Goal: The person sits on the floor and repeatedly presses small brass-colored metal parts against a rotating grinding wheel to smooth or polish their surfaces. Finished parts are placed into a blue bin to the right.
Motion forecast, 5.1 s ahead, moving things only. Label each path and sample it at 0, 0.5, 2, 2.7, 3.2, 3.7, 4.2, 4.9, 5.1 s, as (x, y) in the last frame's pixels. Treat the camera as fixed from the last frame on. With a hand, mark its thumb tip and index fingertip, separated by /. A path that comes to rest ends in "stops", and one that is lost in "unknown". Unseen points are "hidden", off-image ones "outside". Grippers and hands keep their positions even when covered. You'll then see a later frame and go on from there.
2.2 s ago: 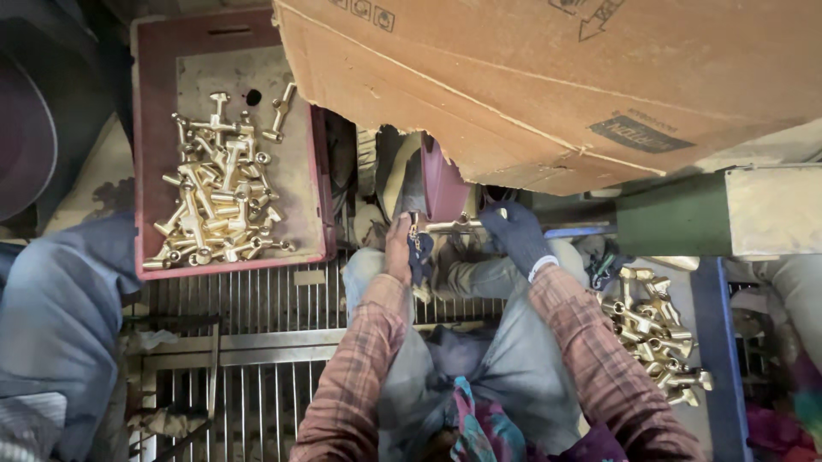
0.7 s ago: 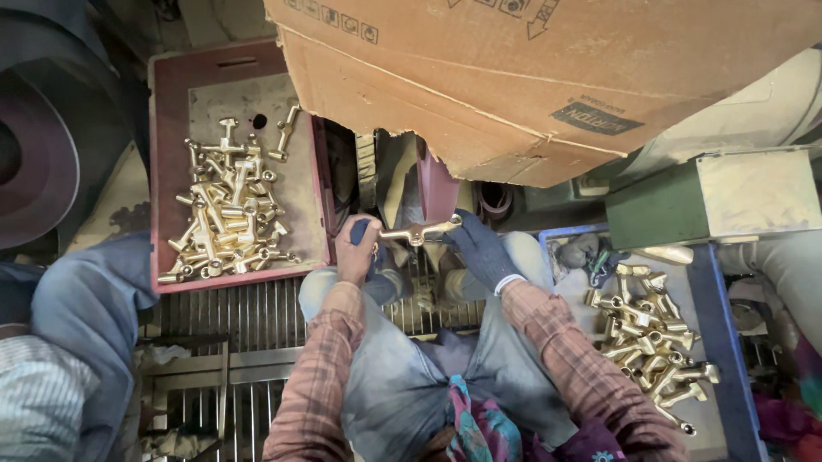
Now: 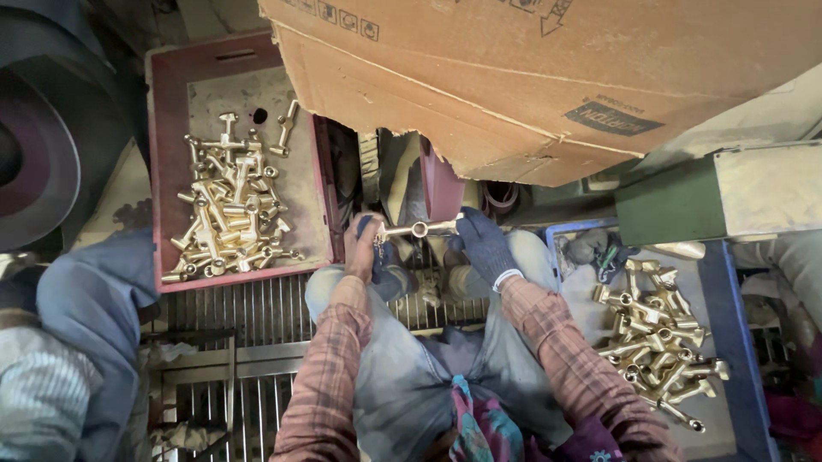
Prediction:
brass pipe fitting: (420, 228) (419, 225) (418, 224) (427, 248) (461, 235) (464, 224) (461, 222) (467, 227) (474, 237)
dark blue cloth pad: (372, 244) (376, 253) (371, 239) (382, 277) (417, 260) (428, 255) (432, 255) (436, 260) (429, 269)
left hand: (377, 219)/(380, 218) (374, 223)/(376, 219) (383, 218)/(382, 212) (382, 246)/(389, 244) (405, 224)/(418, 227) (410, 214)/(418, 219) (417, 218)/(420, 224) (420, 226)/(426, 227) (412, 234)/(421, 235)
right hand: (462, 222)/(461, 214) (465, 217)/(460, 215) (462, 214)/(452, 210) (465, 241)/(465, 238) (494, 235)/(493, 219) (490, 220)/(493, 208) (489, 209)/(492, 223) (491, 212)/(497, 227) (506, 236)/(507, 230)

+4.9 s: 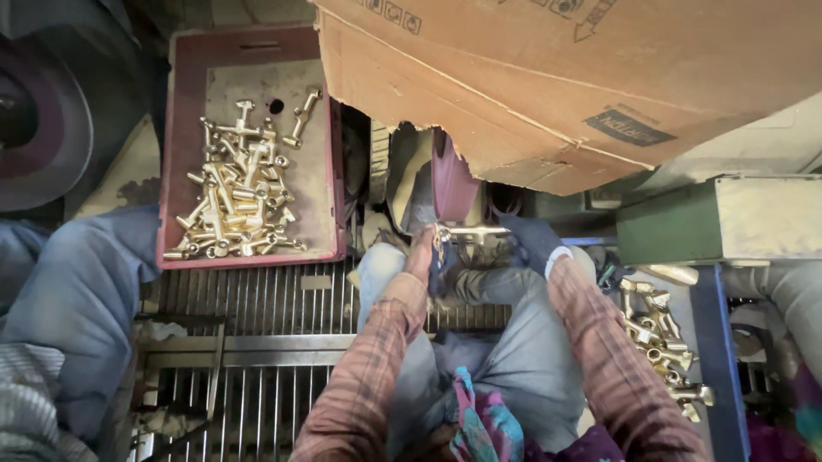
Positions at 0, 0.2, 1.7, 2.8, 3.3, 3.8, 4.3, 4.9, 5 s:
brass pipe fitting: (475, 231) (483, 242) (472, 243) (431, 226) (429, 224) (428, 224) (422, 225) (433, 230) (431, 226)
dark blue cloth pad: (441, 262) (435, 269) (419, 260) (378, 227) (379, 228) (381, 242) (376, 244) (376, 234) (374, 229)
left hand: (428, 226)/(434, 228) (421, 233)/(430, 235) (428, 246)/(422, 232) (395, 216)/(389, 215) (393, 209)/(392, 213) (391, 208)/(390, 214) (384, 201)/(383, 218) (391, 226)/(389, 217) (390, 219)/(389, 214)
right hand: (502, 218)/(506, 233) (516, 242)/(517, 237) (519, 238)/(505, 231) (469, 228)/(465, 213) (471, 219)/(470, 209) (469, 221)/(462, 220) (465, 226)/(461, 227) (482, 234)/(477, 213) (479, 230)/(475, 211)

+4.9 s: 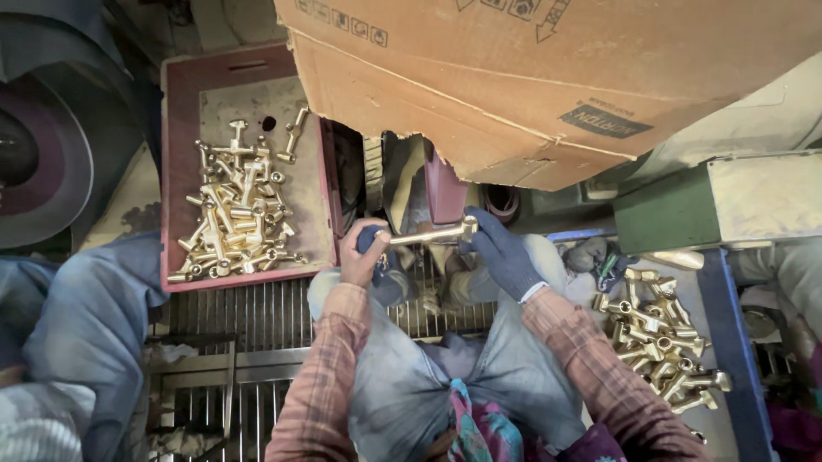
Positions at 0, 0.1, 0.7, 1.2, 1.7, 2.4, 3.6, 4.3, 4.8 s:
brass pipe fitting: (428, 236) (426, 232) (425, 224) (456, 282) (463, 312) (471, 239) (460, 226) (470, 225) (465, 221)
dark blue cloth pad: (371, 244) (370, 239) (382, 252) (398, 306) (372, 343) (419, 262) (433, 259) (430, 245) (431, 248)
left hand: (386, 236)/(384, 226) (385, 228)/(384, 223) (385, 222)/(389, 220) (418, 302)/(417, 285) (389, 340)/(370, 322) (415, 228)/(426, 231) (424, 224)/(435, 230) (418, 215)/(423, 214) (418, 213)/(433, 224)
right hand: (476, 237)/(471, 216) (473, 233)/(469, 214) (466, 217)/(464, 228) (461, 260)/(450, 266) (471, 357)/(463, 336) (495, 246)/(499, 221) (484, 215)/(495, 230) (493, 224)/(500, 210) (486, 208)/(489, 222)

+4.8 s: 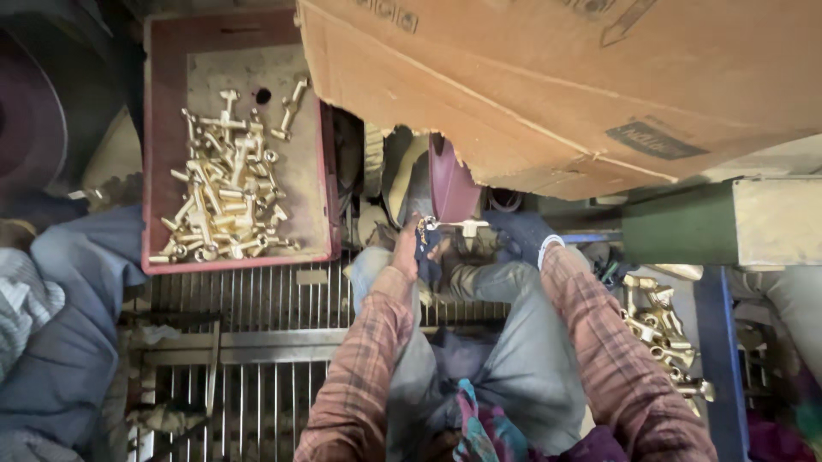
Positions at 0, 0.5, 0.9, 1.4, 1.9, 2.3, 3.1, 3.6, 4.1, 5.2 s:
brass pipe fitting: (465, 225) (437, 256) (425, 232) (425, 227) (426, 241) (426, 232) (455, 256) (470, 231) (463, 227) (474, 233)
dark blue cloth pad: (428, 249) (379, 267) (369, 236) (376, 242) (370, 252) (370, 242) (394, 283) (423, 251) stops
left hand: (416, 212)/(431, 225) (400, 263)/(386, 241) (392, 230)/(381, 217) (388, 213)/(386, 221) (382, 231)/(380, 233) (386, 233)/(382, 219) (391, 245)/(400, 243) (411, 213)/(418, 223) (417, 216)/(421, 226) (413, 216)/(418, 218)
right hand: (489, 213)/(490, 227) (496, 264)/(483, 248) (475, 236)/(466, 217) (473, 222)/(461, 221) (476, 236)/(464, 233) (477, 235)/(466, 218) (490, 252)/(490, 247) (500, 229)/(503, 211) (497, 215)/(495, 216) (500, 232)/(507, 212)

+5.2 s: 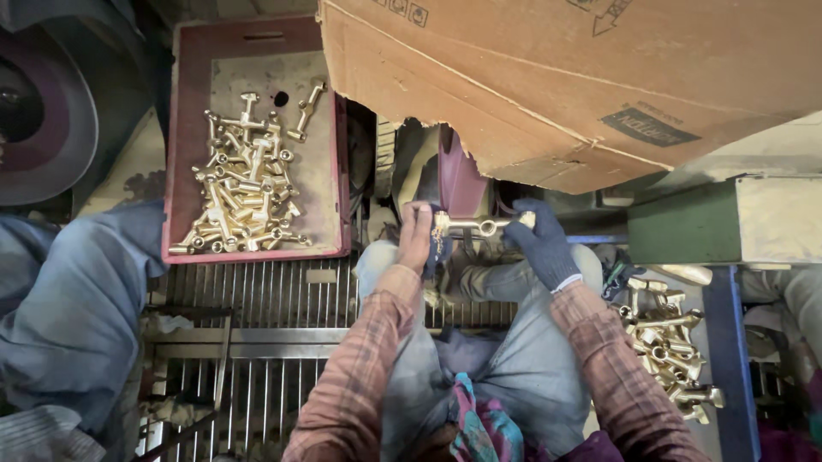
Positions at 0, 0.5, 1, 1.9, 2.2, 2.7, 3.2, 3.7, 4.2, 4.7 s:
brass pipe fitting: (484, 226) (472, 221) (483, 236) (472, 226) (456, 249) (430, 223) stops
dark blue cloth pad: (438, 244) (436, 244) (434, 261) (428, 248) (403, 258) (379, 226) (387, 226) (385, 244) (378, 227) (386, 237)
left hand: (424, 209)/(429, 211) (427, 210)/(441, 220) (420, 227)/(428, 225) (426, 209)/(435, 225) (420, 253)/(408, 235) (403, 220)/(392, 212) (402, 205)/(399, 211) (394, 201)/(392, 217) (398, 218)/(395, 210) (391, 210)/(396, 213)
right hand: (510, 225)/(517, 206) (504, 207)/(507, 223) (514, 239)/(522, 222) (507, 212)/(502, 218) (513, 252)/(499, 237) (478, 225)/(472, 211) (479, 213)/(470, 210) (471, 214)/(468, 228) (485, 228)/(479, 209) (477, 209)/(470, 222)

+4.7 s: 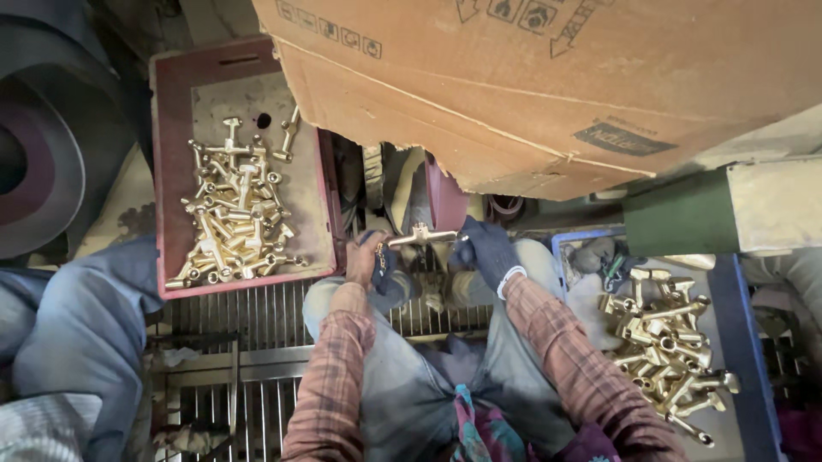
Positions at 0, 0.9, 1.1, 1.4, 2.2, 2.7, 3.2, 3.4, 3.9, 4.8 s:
brass pipe fitting: (421, 237) (426, 231) (426, 237) (417, 246) (303, 146) stops
brass pipe fitting: hidden hidden hidden hidden hidden (700, 418) (673, 348) (622, 314) (495, 282) (481, 246)
dark blue cloth pad: (379, 259) (377, 256) (382, 271) (367, 268) (362, 334) (365, 325) (397, 326) (405, 326) (441, 296) (441, 276)
left hand: (381, 232)/(386, 234) (380, 228)/(384, 227) (384, 233)/(389, 235) (377, 237)/(379, 242) (376, 343)/(358, 320) (382, 319)/(370, 317) (410, 318)/(398, 310) (416, 317)/(406, 303) (431, 267)/(438, 264) (425, 234)/(433, 239)
right hand: (464, 226)/(459, 239) (464, 233)/(456, 225) (460, 236)/(459, 235) (457, 250)/(456, 263) (690, 339)/(675, 349) (608, 400)/(619, 388) (719, 383)/(732, 364) (679, 346)/(685, 332) (537, 290)/(537, 274) (510, 247)/(515, 231)

